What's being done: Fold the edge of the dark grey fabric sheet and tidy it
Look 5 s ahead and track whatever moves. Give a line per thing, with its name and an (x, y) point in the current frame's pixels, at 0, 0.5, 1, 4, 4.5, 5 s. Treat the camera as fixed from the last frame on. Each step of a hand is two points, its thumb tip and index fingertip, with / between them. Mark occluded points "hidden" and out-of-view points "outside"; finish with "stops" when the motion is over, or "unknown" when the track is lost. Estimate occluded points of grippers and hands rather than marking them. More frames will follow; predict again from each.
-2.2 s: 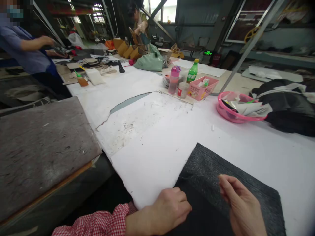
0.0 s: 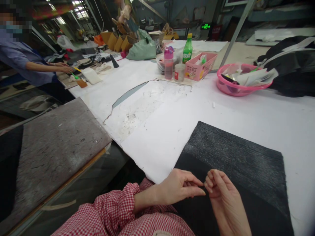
left hand: (205, 195)/(206, 188) (204, 188)/(202, 189) (199, 182)/(196, 183) (98, 167)/(92, 170) (104, 165)/(110, 162) (149, 165)/(154, 165)

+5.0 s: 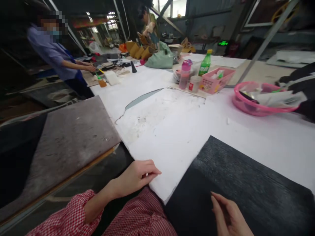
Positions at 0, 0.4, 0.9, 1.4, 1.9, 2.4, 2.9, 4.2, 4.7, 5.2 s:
dark grey fabric sheet: (231, 195) (232, 182) (228, 172) (229, 172) (231, 173) (233, 177) (235, 180) (253, 201) (248, 193) (236, 176)
left hand: (155, 175)/(160, 176) (194, 178)/(194, 177) (194, 178)/(193, 175) (195, 178)/(191, 173) (194, 179)/(193, 168) (194, 178)/(194, 166) (196, 175)/(200, 173) (201, 175)/(197, 173) (200, 176)/(196, 172) (200, 169)/(199, 168)
right hand: (215, 200)/(215, 194) (206, 179)/(207, 176) (204, 176)/(206, 175) (205, 177)/(205, 178) (203, 178)/(202, 173) (205, 180)/(197, 170) (206, 181)/(198, 173) unknown

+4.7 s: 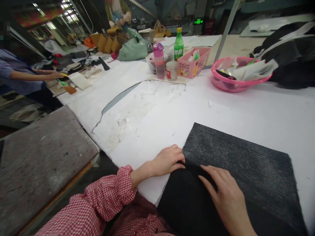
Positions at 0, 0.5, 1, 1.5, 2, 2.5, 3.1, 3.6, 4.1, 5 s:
dark grey fabric sheet: (226, 184) (219, 174) (217, 170) (216, 168) (216, 169) (216, 170) (218, 171) (225, 176) (227, 180) (225, 178)
left hand: (187, 168)/(183, 164) (186, 161)/(185, 160) (181, 159)/(183, 161) (180, 161)/(182, 162) (180, 161)/(183, 161) (180, 162)/(183, 162) (173, 160)/(177, 159) (181, 168)/(187, 162) (180, 169)/(189, 163) (181, 169)/(189, 162)
right hand: (204, 178)/(204, 168) (197, 170)/(194, 163) (199, 171)/(191, 165) (201, 172)/(191, 164) (202, 172)/(191, 164) (203, 173)/(190, 164) (202, 171)/(189, 162) (204, 172)/(193, 164) (210, 176)/(200, 168) (205, 177)/(195, 167)

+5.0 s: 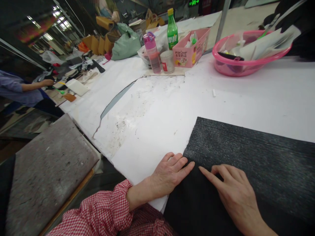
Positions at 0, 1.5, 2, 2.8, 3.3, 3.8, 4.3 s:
dark grey fabric sheet: (239, 180) (252, 197) (255, 202) (256, 201) (256, 199) (256, 200) (256, 203)
left hand: (186, 171)/(194, 163) (202, 178)/(213, 173) (208, 184)/(222, 178) (209, 186)/(218, 182) (209, 186)/(217, 183) (209, 185)/(218, 180) (211, 186)/(222, 180)
right hand: (214, 180)/(202, 169) (240, 193)/(225, 180) (247, 196)/(233, 183) (246, 196)/(238, 184) (233, 186)/(226, 180) (237, 191)/(224, 181) (244, 195)/(230, 183)

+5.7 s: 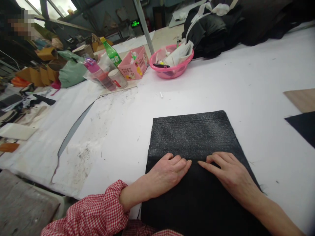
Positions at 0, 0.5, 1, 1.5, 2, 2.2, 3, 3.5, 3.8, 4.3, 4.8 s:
left hand: (183, 170)/(192, 162) (190, 171)/(199, 163) (199, 173)/(208, 163) (194, 178)/(201, 171) (194, 178)/(200, 171) (193, 178)/(200, 171) (193, 175)/(201, 165) (195, 175)/(204, 165) (199, 174)/(206, 164) (206, 174)/(214, 165) (211, 176)/(220, 166)
right hand: (210, 168)/(200, 163) (221, 169)/(210, 164) (230, 169)/(218, 164) (231, 168)/(222, 162) (210, 165)/(205, 163) (209, 165)/(206, 164) (216, 169)/(205, 163) (224, 170)/(212, 164) (228, 170)/(216, 164) (236, 171)/(224, 164) (243, 171)/(230, 165)

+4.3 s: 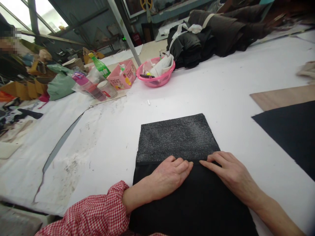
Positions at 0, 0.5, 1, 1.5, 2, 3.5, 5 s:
dark grey fabric sheet: (182, 174) (183, 174) (183, 173) (184, 172) (184, 172) (181, 173) (177, 165)
left hand: (186, 173)/(194, 164) (191, 173)/(199, 164) (196, 173)/(204, 164) (203, 173)/(209, 164) (209, 172)/(215, 164) (214, 174)/(219, 165) (177, 174)/(178, 169)
right hand: (211, 167)/(201, 162) (217, 166)/(207, 162) (221, 167)/(211, 162) (226, 167)/(216, 161) (231, 168)/(220, 163) (234, 166)/(225, 162) unknown

